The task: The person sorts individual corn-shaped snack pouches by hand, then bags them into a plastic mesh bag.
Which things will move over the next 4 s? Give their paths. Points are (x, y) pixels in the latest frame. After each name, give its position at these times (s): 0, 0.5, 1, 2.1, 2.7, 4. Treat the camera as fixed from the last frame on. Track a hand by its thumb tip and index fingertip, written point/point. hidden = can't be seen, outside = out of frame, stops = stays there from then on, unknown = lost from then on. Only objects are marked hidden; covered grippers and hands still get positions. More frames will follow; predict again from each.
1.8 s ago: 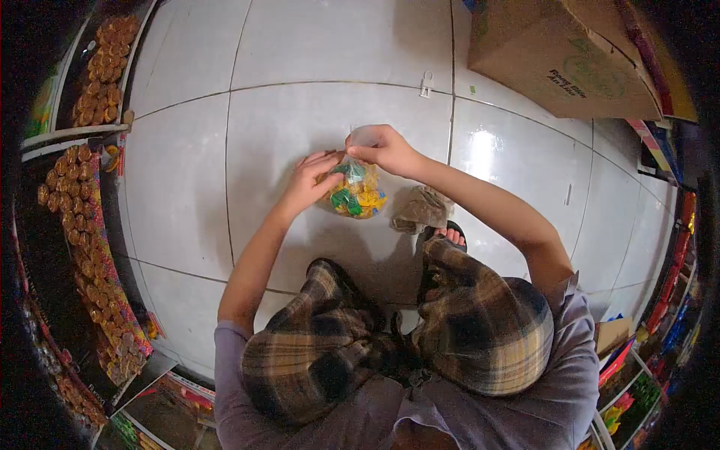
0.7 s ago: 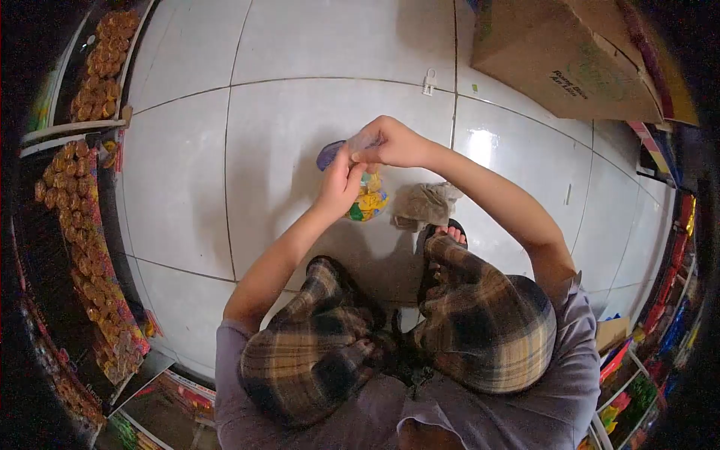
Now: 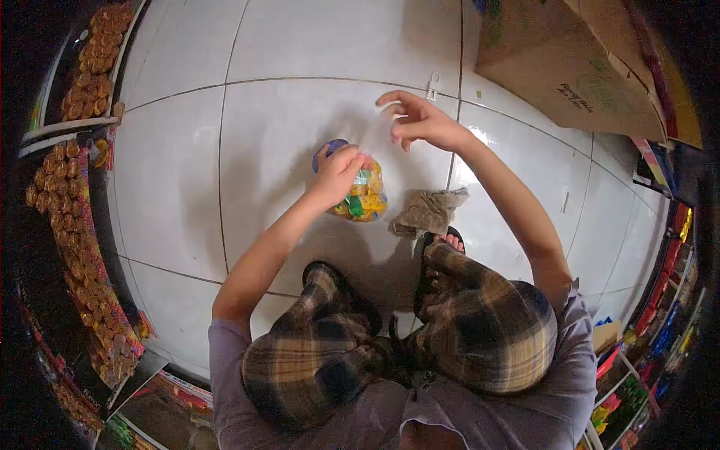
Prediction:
clear bag of yellow and green snack pouches with a blue tag: (360, 193) (360, 192) (359, 196) (358, 202) (359, 205) (369, 215)
left hand: (361, 159)/(365, 162) (362, 166)/(362, 179) (355, 156)/(352, 177) (355, 167)/(348, 185) (352, 170)/(348, 181) (367, 179)/(365, 183)
right hand: (392, 137)/(379, 112) (367, 152)/(369, 148) (382, 148)/(382, 147) (393, 133)/(398, 121) (394, 146)/(397, 138) (377, 149)/(371, 167)

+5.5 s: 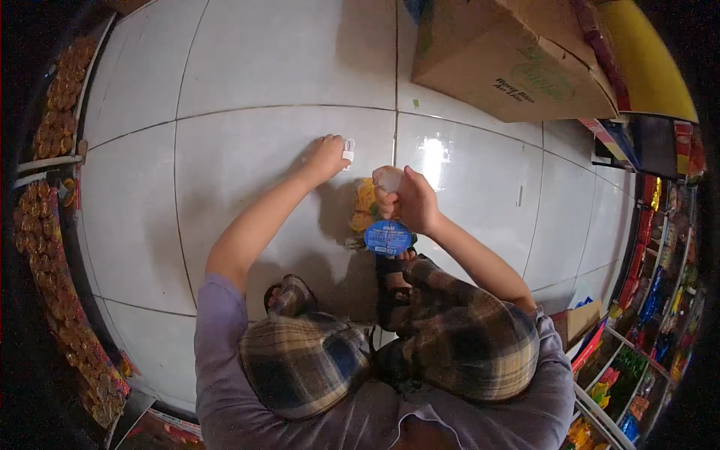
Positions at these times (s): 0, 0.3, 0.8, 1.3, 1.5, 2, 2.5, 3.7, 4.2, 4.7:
clear bag of yellow and green snack pouches with a blue tag: (375, 211) (372, 218) (366, 224) (350, 228) (345, 231) (341, 229) (343, 229) (341, 228) (350, 233) (346, 234)
white plastic clip with a loop: (348, 153) (341, 156) (328, 184) (317, 193) (313, 196) (307, 197) (312, 196) (314, 196) (322, 201) (317, 196)
left hand: (346, 159)/(338, 148) (344, 161)/(342, 158) (321, 185)/(328, 183) (311, 194)/(320, 192) (309, 198)/(317, 196) (310, 201)/(316, 195) (312, 200)/(318, 190) (317, 203)/(317, 189) (327, 210)/(326, 192) (319, 203)/(320, 189)
right hand: (406, 163)/(377, 187) (380, 182)/(369, 189) (364, 184)/(368, 176) (346, 200)/(347, 192) (344, 205)/(339, 195) (338, 199)/(334, 193) (338, 200)/(337, 190) (338, 198)/(333, 182) (335, 194)/(338, 194) (332, 196)/(331, 192)

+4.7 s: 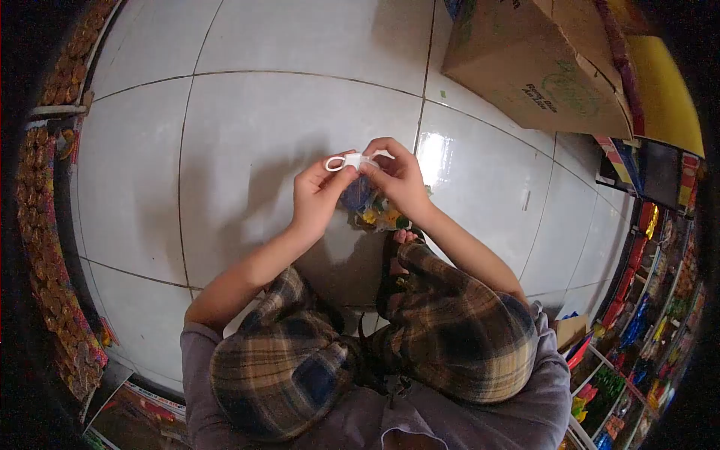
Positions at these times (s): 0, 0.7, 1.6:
left hand: (350, 170)/(352, 156) (346, 166)/(350, 164) (351, 175)/(349, 170)

